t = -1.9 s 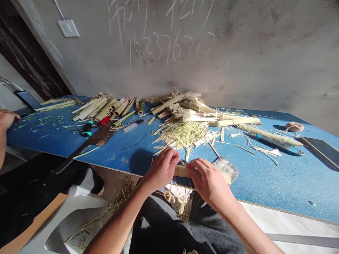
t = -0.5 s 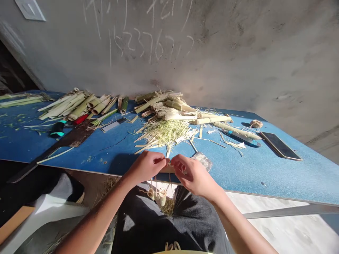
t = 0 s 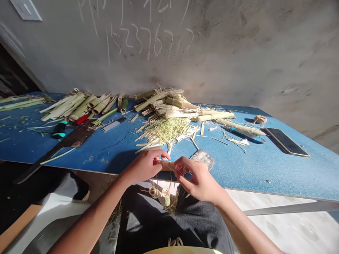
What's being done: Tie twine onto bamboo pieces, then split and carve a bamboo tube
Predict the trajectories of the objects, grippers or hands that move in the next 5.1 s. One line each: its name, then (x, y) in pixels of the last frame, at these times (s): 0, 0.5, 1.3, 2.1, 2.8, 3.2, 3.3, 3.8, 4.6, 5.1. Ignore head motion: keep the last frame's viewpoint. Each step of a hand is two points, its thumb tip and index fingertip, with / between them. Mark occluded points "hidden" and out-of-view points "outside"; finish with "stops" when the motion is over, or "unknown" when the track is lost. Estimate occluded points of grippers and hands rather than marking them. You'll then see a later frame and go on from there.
bamboo slat with small tubes tied on by twine: (168, 167) (175, 167) (177, 168) (166, 166) (167, 166) (165, 166) (166, 167) (166, 167) (169, 167) (170, 167)
left hand: (160, 163)/(168, 161) (169, 162)/(170, 163) (165, 165)/(169, 164) (165, 164)/(166, 164) (160, 164)/(167, 154) (159, 162)/(167, 154) (160, 163)/(167, 155) (160, 162)/(167, 156) (164, 161)/(167, 165) (167, 162)/(165, 166)
right hand: (180, 176)/(177, 174) (180, 160)/(182, 159) (175, 154)/(182, 152) (175, 175)/(170, 170) (168, 159)/(170, 162) (168, 163)/(164, 166) (168, 162)/(165, 164) (167, 162)/(165, 165) (171, 161)/(169, 166) (170, 159)/(169, 165)

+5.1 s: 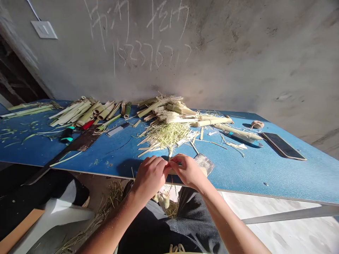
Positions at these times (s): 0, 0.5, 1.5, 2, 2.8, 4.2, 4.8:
right hand: (171, 162)/(170, 168) (173, 162)/(171, 168) (173, 167)/(174, 170) stops

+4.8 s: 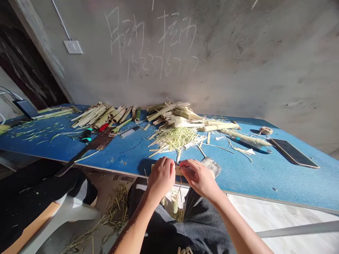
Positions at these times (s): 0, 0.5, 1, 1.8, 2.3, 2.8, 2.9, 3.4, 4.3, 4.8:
left hand: (171, 164)/(173, 168) (171, 164)/(173, 168) (170, 164)/(172, 167) (170, 163)/(172, 165) (172, 164)/(174, 167) (172, 163)/(173, 166) (172, 163)/(173, 166) (169, 161)/(171, 165) (133, 175)/(136, 175) (124, 191)/(126, 193)
right hand: (182, 168)/(180, 169) (181, 168)/(177, 169) (181, 169)/(180, 171) (182, 171)/(179, 172) (179, 167)/(178, 170) (180, 166)/(178, 166) (179, 167)/(177, 168) (180, 167)/(179, 169) (188, 175)/(184, 169) (188, 175)/(186, 168)

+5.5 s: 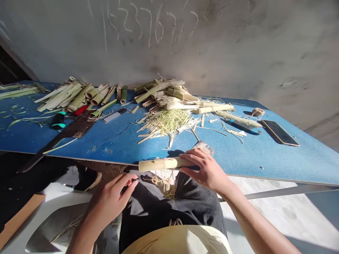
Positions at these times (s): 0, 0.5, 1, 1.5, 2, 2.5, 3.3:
bamboo slat with small tubes tied on by twine: (169, 163) (174, 162) (168, 150) (172, 148) (173, 155) (177, 155) (181, 154)
worn gray sanding pad: (204, 149) (204, 149) (218, 163) (217, 152) (221, 155) (235, 159) (174, 128)
left hand: (131, 180)/(134, 177) (158, 162)/(164, 160) (159, 154)/(156, 152) (162, 151)/(164, 146) (157, 155)/(162, 150) (163, 155)/(167, 151) (161, 155)/(162, 151)
right hand: (183, 168)/(181, 157) (192, 162)/(188, 152) (218, 167)/(213, 157) (222, 158)/(218, 148) (220, 167)/(217, 153) (243, 163)/(241, 152) (174, 126)/(166, 124)

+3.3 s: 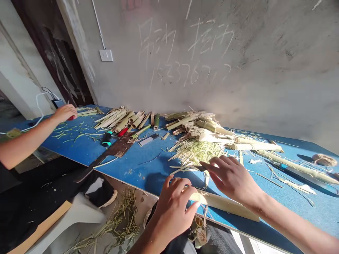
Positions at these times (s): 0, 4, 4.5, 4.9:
worn gray sanding pad: (208, 167) (254, 189) stops
pale peeled bamboo tube: (281, 161) (251, 152) (240, 162) (260, 161)
right hand: (211, 166)/(201, 162) (278, 161)/(285, 156) (282, 161)/(278, 174) (289, 168)/(282, 165)

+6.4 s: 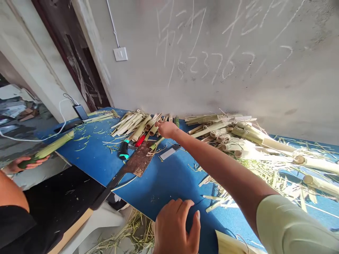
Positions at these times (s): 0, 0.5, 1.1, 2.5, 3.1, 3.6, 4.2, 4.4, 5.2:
bamboo slat with small tubes tied on by twine: (238, 246) (238, 246) (238, 246) outside hidden outside (288, 140) (276, 142) (270, 140)
left hand: (194, 210)/(195, 206) (192, 205)/(192, 202) (191, 209)/(192, 203) (195, 224)/(192, 211) (183, 206)/(188, 205) (272, 125)/(240, 93) (251, 141)/(239, 123) (249, 131)/(236, 129) (265, 190)/(233, 157)
right hand: (157, 134)/(156, 129) (166, 131)/(158, 128) (177, 134)/(179, 136) unknown

